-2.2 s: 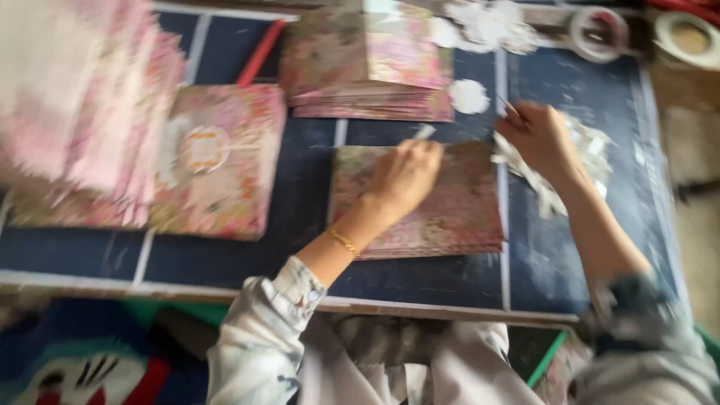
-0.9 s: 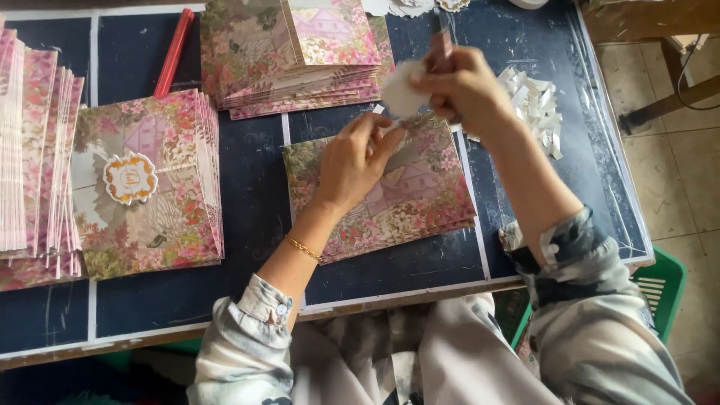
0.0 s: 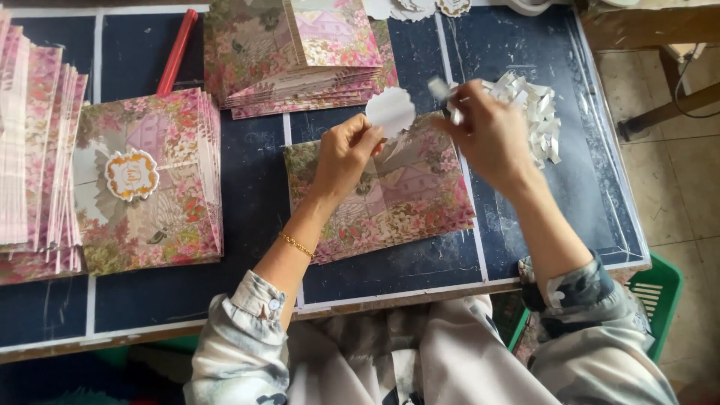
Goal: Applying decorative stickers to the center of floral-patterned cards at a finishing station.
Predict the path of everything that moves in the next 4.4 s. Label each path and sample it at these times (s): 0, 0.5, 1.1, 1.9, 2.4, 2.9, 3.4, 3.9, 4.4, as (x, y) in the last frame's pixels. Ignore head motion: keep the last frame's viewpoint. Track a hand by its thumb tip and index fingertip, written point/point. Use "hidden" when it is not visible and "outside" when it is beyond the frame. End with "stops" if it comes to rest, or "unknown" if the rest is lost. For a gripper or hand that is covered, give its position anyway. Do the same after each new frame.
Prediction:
craft knife: (452, 104) (451, 117) (402, 157) (389, 159) (378, 183) (390, 246) (430, 174) (455, 1) outside
gold-framed sticker: (390, 111) (411, 122) (379, 178) (375, 180) (372, 183) (380, 189) hidden hidden hidden
floral gatefold card: (295, 36) (295, 36) (295, 36) (295, 36) (286, 61) (346, 142) (378, 191) (381, 186) (381, 186)
left hand: (381, 132)/(382, 150) (356, 137)/(371, 125) (352, 149)/(346, 131) (360, 178)/(350, 143) (287, 89)/(294, 76) (331, 135)/(325, 99) (365, 184)/(372, 182) (392, 143)/(380, 156) (393, 141)/(378, 153)
right hand: (428, 125)/(454, 105) (438, 121)/(458, 134) (392, 179)/(390, 160) (394, 179)/(390, 163) (384, 182)/(382, 179) (391, 230)/(400, 227) (424, 184)/(435, 189) (451, 6)/(455, 18) (412, 24)/(431, 3)

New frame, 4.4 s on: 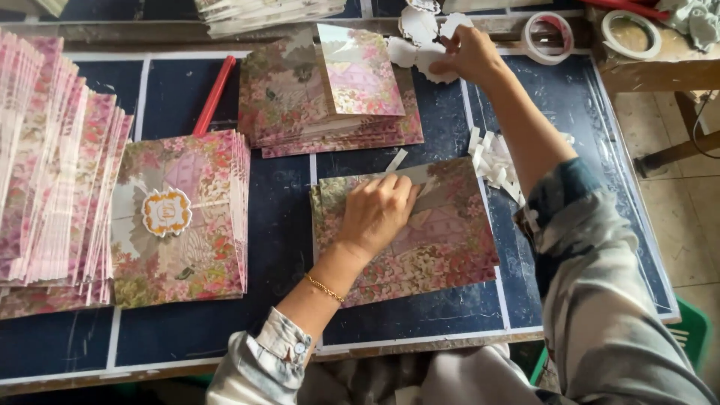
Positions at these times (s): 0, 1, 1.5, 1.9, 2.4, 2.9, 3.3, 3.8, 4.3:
craft knife: (447, 44) (399, 151) (464, 138) (456, 166) (432, 197) (422, 198) (418, 194) (405, 236) (447, 317)
gold-framed sticker: (434, 62) (397, 154) (411, 158) (434, 171) (412, 225) (411, 223) (414, 221) (416, 225) (426, 221)
floral gatefold card: (323, 77) (323, 77) (323, 77) (323, 77) (323, 77) (323, 77) (323, 77) (329, 97) (349, 123)
left hand: (417, 187)/(402, 197) (391, 162)/(394, 179) (393, 164)/(401, 182) (383, 167)/(400, 170) (379, 172)/(392, 160) (393, 213)/(401, 159) (394, 217)/(401, 161) (310, 120)/(315, 68) (376, 188)/(379, 161)
right hand: (434, 71)/(453, 52) (412, 164)/(392, 136) (470, 146)/(460, 134) (465, 167)/(463, 172) (421, 210)/(435, 208) (420, 208)/(423, 202) (418, 206)/(424, 205) (410, 237)/(410, 226) (452, 283)/(437, 279)

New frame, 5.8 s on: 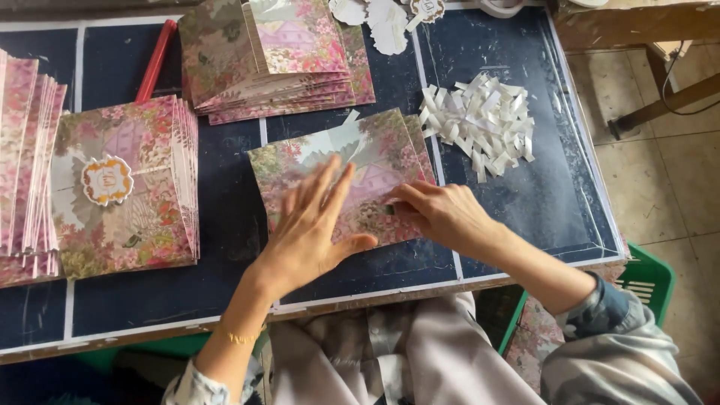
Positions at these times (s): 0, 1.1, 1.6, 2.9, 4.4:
craft knife: (396, 208) (369, 94) hidden (373, 153) (421, 166)
gold-framed sticker: hidden (337, 124) (336, 120) (349, 175) (341, 175)
left hand: (383, 244)/(353, 167) (331, 130)/(335, 142) (329, 132)/(336, 153) (335, 152)/(313, 130) (300, 206)/(239, 160)
right hand: (401, 214)/(392, 196) (359, 104)/(368, 80) (459, 100)/(467, 105) (367, 173)/(370, 164) (404, 187)/(432, 173)

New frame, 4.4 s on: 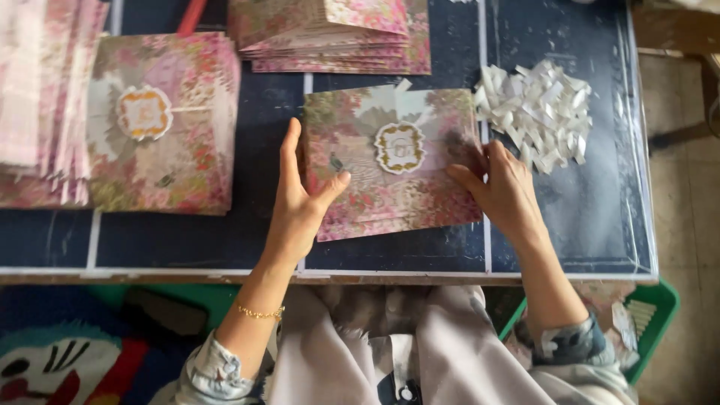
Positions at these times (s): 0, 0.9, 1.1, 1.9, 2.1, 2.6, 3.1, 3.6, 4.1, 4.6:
craft knife: (472, 152) hidden hidden (456, 168) (453, 178) (452, 177) (425, 141) (362, 28) outside (411, 178)
stack of floral cards: (394, 163) (415, 165) (411, 142) (278, 111) (151, 120) (139, 115) (146, 121) stops
gold-framed sticker: (399, 147) (394, 228) (400, 170) (266, 119) (153, 117) (124, 96) (131, 116) stops
floral gatefold card: (394, 161) (407, 203) (408, 170) (279, 111) (151, 119) (135, 113) (141, 120) stops
floral gatefold card: (321, 16) (321, 16) (321, 16) (321, 16) (321, 16) (321, 16) (321, 16) outside outside (374, 134)
left hand: (351, 173)/(294, 115) (360, 218)/(282, 102) (351, 177)/(320, 135) (236, 213)/(211, 182) (178, 189)/(158, 180) (155, 181)/(160, 175) (182, 272)/(120, 252) (349, 108)/(346, 72) (309, 57)/(309, 23) (353, 88)/(344, 62)
right hand: (451, 170)/(482, 161) (483, 190)/(477, 127) (442, 177)/(455, 144) (448, 181)/(437, 173) (434, 195)/(430, 187) (432, 197)/(430, 187) (428, 141)/(432, 152) (374, 20)/(388, 20) outside (416, 182)/(429, 177)

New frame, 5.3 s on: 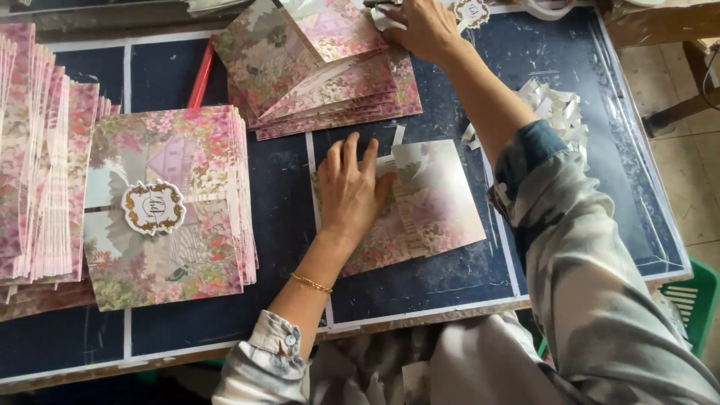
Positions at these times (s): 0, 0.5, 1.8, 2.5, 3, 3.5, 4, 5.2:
craft knife: (385, 4) (426, 24) (472, 97) (462, 157) (425, 170) (419, 174) (410, 174) (419, 275)
gold-framed sticker: (388, 19) (414, 28) (402, 153) (425, 175) (403, 200) (401, 201) (399, 202) (406, 213)
floral gatefold card: (302, 47) (302, 47) (302, 47) (302, 47) (302, 47) (302, 47) (302, 47) (398, 150)
left hand: (392, 171)/(373, 141) (372, 154)/(378, 138) (382, 173)/(389, 136) (352, 158)/(362, 140) (376, 220)/(377, 183) (379, 210)/(376, 179) (380, 212)/(377, 178) (367, 163)/(359, 130)
right hand: (388, 29)/outside (442, 19)/(450, 27) (481, 116)/(461, 87) (451, 175)/(453, 182) (417, 189)/(431, 196) (416, 187)/(431, 195) (414, 185)/(430, 189) (417, 259)/(419, 243)

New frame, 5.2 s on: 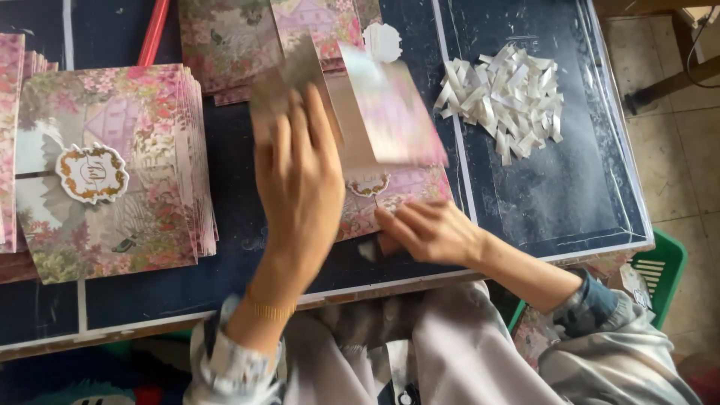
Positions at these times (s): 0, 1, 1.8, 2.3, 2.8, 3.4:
craft knife: (380, 246) (419, 30) (480, 79) (388, 140) (389, 156) (381, 159)
gold-framed sticker: (382, 42) (383, 61) (380, 119) (368, 142) (358, 185) (355, 183)
floral gatefold card: (347, 110) (359, 185) stops
left hand: (320, 127)/(308, 89) (374, 131)/(360, 141) (374, 136)/(369, 152) (366, 119)/(371, 151) (333, 106)/(349, 124) (330, 157)/(356, 130)
right hand: (380, 230)/(380, 214) (401, 50)/(417, 61) (477, 99)/(474, 71) (405, 137)/(404, 145) (380, 178)/(411, 171) (375, 175)/(400, 172)

